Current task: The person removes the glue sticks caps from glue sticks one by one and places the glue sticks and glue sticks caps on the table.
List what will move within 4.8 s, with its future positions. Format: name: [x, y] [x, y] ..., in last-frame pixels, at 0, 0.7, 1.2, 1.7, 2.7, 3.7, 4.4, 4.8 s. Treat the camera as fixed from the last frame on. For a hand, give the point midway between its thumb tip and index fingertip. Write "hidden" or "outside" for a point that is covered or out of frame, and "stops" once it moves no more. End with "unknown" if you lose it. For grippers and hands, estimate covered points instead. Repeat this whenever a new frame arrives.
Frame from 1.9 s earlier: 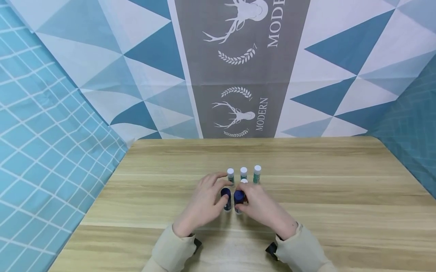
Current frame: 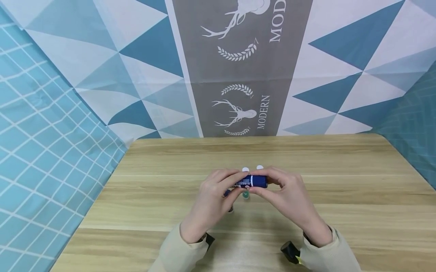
dark blue glue stick: [240, 181] [241, 181] [237, 180] [224, 173] [213, 173] [214, 181] stops
dark blue cap: [259, 181] [261, 181] [263, 179] [272, 173] [275, 173] [277, 180] [277, 184] [278, 184]
left hand: [244, 183] [241, 183] [236, 181] [222, 173] [208, 174] [208, 180] stops
right hand: [246, 184] [247, 184] [250, 182] [261, 176] [271, 170] [272, 180] [272, 184] [272, 186]

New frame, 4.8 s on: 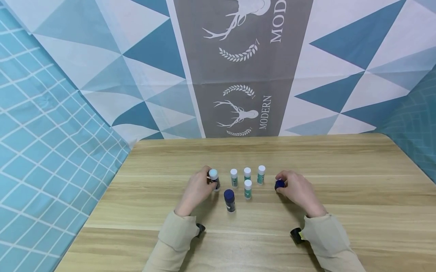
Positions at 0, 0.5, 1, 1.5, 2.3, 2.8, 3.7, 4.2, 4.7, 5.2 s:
dark blue glue stick: [230, 205] [230, 205] [230, 205] [230, 205] [230, 207] [230, 203] [230, 188] [230, 188] [230, 187] [229, 184]
dark blue cap: [229, 195] [229, 195] [229, 195] [229, 195] [231, 198] [237, 197] [248, 183] [249, 184] [251, 184] [258, 179]
left hand: [210, 180] [210, 180] [207, 181] [220, 200] [229, 209] [230, 209] [233, 191] [233, 190] [232, 189] [229, 187]
right hand: [274, 186] [275, 187] [276, 182] [249, 184] [224, 201] [229, 199] [240, 185] [240, 187] [241, 187] [248, 182]

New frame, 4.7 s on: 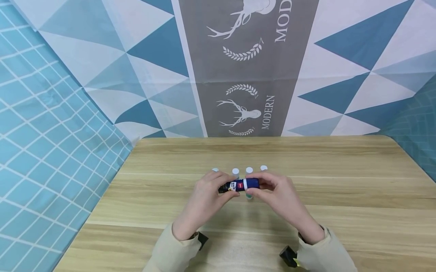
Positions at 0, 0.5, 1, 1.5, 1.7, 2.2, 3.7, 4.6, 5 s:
dark blue glue stick: [232, 187] [231, 183] [224, 179] [213, 177] [210, 176] [205, 179] [206, 187] stops
dark blue cap: [253, 184] [260, 179] [274, 173] [284, 177] [287, 180] [292, 185] [295, 194] stops
left hand: [234, 189] [231, 186] [220, 182] [211, 180] [209, 180] [203, 184] [202, 190] [216, 179] [237, 193]
right hand: [243, 186] [250, 182] [264, 175] [275, 178] [280, 181] [288, 187] [293, 199] [275, 184] [254, 186]

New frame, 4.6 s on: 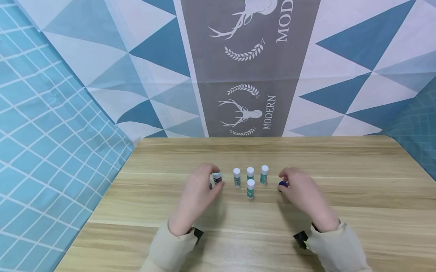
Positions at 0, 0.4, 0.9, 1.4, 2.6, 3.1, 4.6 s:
green glue stick: [251, 193] [251, 193] [251, 193] [251, 195] [246, 184] [246, 184] [233, 188]
white cap: [251, 183] [251, 183] [251, 183] [253, 188] [257, 184] [261, 182] [276, 189]
left hand: [217, 179] [238, 192] [248, 196] [247, 197] [240, 186] [237, 185] [230, 192]
right hand: [277, 184] [255, 185] [247, 186] [248, 191] [250, 186] [253, 185] [271, 192]

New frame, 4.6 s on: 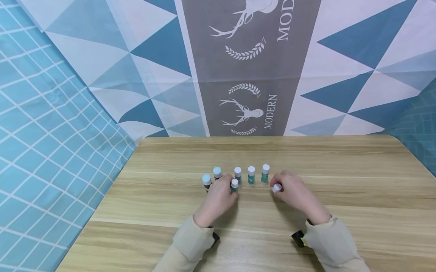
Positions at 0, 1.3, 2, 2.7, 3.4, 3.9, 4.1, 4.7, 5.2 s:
white cap: [277, 188] [276, 196] stops
green glue stick: [264, 178] [264, 178] [264, 178] [265, 183] [254, 188] [254, 190] [250, 189] [224, 188] [222, 195]
white cap: [266, 168] [266, 168] [266, 168] [268, 173] [266, 180] [266, 183] [267, 183] [287, 186] [289, 200]
left hand: [231, 191] [226, 191] [234, 181] [252, 188] [257, 191] [255, 193] [251, 192] [223, 193] [216, 199]
right hand: [272, 191] [271, 200] [266, 171] [263, 175] [257, 183] [258, 185] [259, 186] [282, 188] [285, 203]

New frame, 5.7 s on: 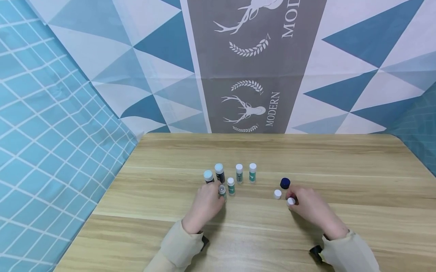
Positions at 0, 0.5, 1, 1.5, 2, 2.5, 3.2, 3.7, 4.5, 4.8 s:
green glue stick: [252, 176] [252, 176] [252, 176] [253, 180] [256, 183] [250, 182] [251, 184] [248, 185] [214, 181] [210, 192]
white cap: [253, 167] [253, 167] [253, 167] [254, 171] [261, 174] [263, 176] [264, 180] [266, 181] [281, 190] [276, 199]
left hand: [217, 197] [219, 192] [227, 180] [234, 180] [238, 183] [249, 185] [250, 186] [246, 188] [211, 185] [206, 197]
right hand: [286, 204] [284, 199] [255, 168] [249, 174] [254, 176] [255, 181] [257, 185] [258, 187] [273, 195] [270, 206]

